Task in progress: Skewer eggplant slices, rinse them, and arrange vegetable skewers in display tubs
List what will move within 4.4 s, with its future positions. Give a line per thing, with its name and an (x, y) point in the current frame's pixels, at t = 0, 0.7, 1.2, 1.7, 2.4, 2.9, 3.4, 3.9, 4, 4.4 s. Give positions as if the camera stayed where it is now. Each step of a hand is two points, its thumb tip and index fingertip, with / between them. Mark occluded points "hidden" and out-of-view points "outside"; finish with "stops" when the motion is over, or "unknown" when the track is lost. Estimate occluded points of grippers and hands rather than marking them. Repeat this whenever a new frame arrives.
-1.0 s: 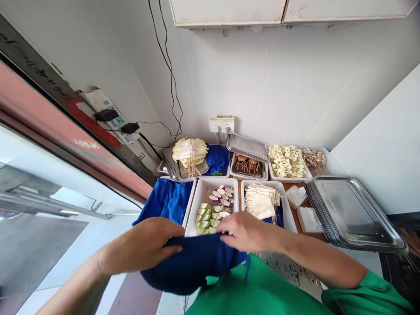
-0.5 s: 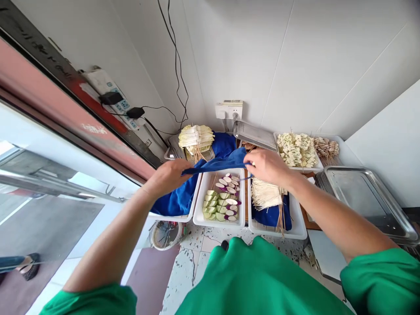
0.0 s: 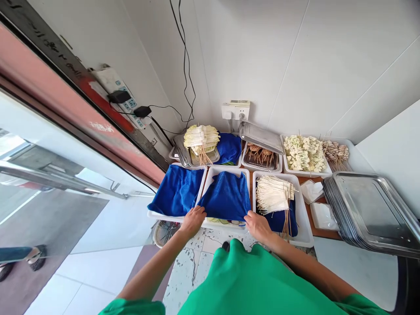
blue cloth: (225, 197) (226, 196) (225, 198) (226, 197) (208, 215) stops
metal tray of cabbage skewers: (203, 144) (203, 144) (203, 144) (204, 144) (205, 144) (204, 146) (213, 154) (236, 187) (234, 189) (232, 190)
left hand: (204, 217)/(205, 218) (218, 223)/(214, 220) (201, 179)/(201, 178) unknown
right hand: (247, 222)/(247, 226) (241, 230)/(237, 233) (237, 218)/(235, 222) (235, 215)/(231, 212) (239, 191)/(235, 191) (238, 192)/(233, 193) (237, 182)/(234, 177) (252, 202)/(247, 201) (252, 204)/(247, 205) (249, 202)/(248, 205)

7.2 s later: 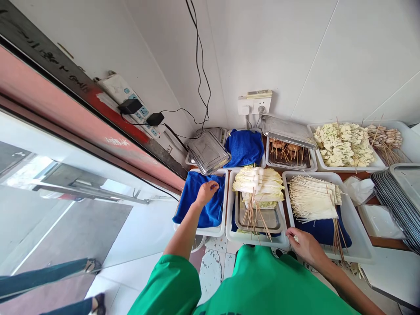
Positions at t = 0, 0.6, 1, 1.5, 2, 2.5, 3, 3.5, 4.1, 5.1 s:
shallow steel tray lid: (289, 131) (289, 131) (289, 131) (289, 131) (289, 131) (289, 130) (300, 125) (292, 132) (222, 157) (212, 149)
small vegetable scrap: hidden hidden hidden (317, 244) hidden hidden hidden hidden hidden (335, 176)
left hand: (218, 186)/(218, 187) (217, 220)/(214, 221) (214, 222)/(216, 224) (215, 216)/(216, 219) (254, 159)/(253, 159) (269, 133)/(269, 131) (294, 125)/(288, 125) (340, 156)/(325, 117) (232, 181)/(230, 172) (233, 160)/(227, 152)
right hand: (288, 235)/(286, 238) (283, 234)/(278, 235) (287, 238)/(283, 241) (300, 230)/(298, 232) (323, 158)/(323, 162) (317, 153)/(310, 144) (328, 146)/(324, 138) (323, 152)/(322, 155) (246, 166)/(252, 164) (333, 166)/(333, 169)

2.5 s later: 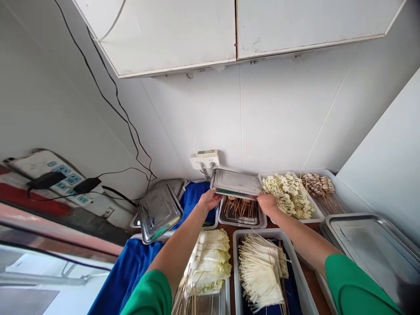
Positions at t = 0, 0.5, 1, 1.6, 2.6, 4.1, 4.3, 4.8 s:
shallow steel tray lid: (236, 183) (241, 180) (228, 191) (154, 225) (149, 214) (160, 212) stops
bunch of mushroom skewers: (240, 206) (240, 206) (240, 206) (240, 206) (240, 206) (242, 189) stops
left hand: (216, 188)/(216, 186) (228, 185)/(224, 184) (226, 243)/(212, 200) (160, 258)/(164, 243) (172, 225)/(171, 212) (234, 190)/(231, 200) (238, 192)/(237, 202) (247, 201)/(244, 203)
right hand: (266, 204)/(260, 194) (272, 197)/(269, 189) (254, 212)/(257, 214) (183, 233)/(188, 231) (270, 225)/(268, 231) (249, 212)/(250, 214) (247, 209)/(247, 213) (238, 204)/(240, 209)

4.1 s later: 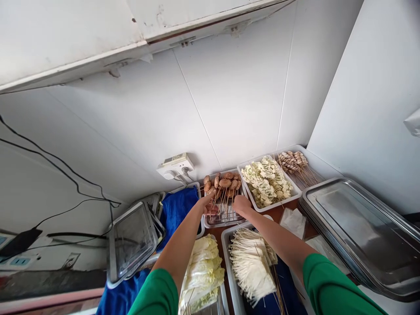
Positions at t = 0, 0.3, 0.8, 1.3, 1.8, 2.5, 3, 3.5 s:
bunch of mushroom skewers: (222, 186) (222, 186) (220, 185) (220, 186) (221, 185) (221, 185) (219, 183) (205, 179)
shallow steel tray: (223, 209) (223, 209) (223, 209) (223, 209) (223, 209) (223, 209) (223, 209) (226, 201)
left hand: (215, 190)/(215, 200) (219, 190)/(221, 201) (230, 196)/(228, 199) unknown
right hand: (235, 207)/(235, 209) (232, 204)/(233, 208) (221, 203)/(225, 207) (227, 208)/(227, 211) (239, 206)/(236, 208) (231, 206)/(234, 208) (241, 212)/(243, 213) (236, 210)/(238, 210)

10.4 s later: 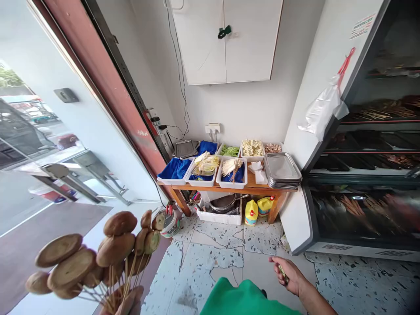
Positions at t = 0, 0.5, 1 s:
small vegetable scrap: (283, 275) (258, 245) (233, 190)
right hand: (273, 259)/(272, 261) (249, 235)/(248, 238) (228, 186)/(228, 189)

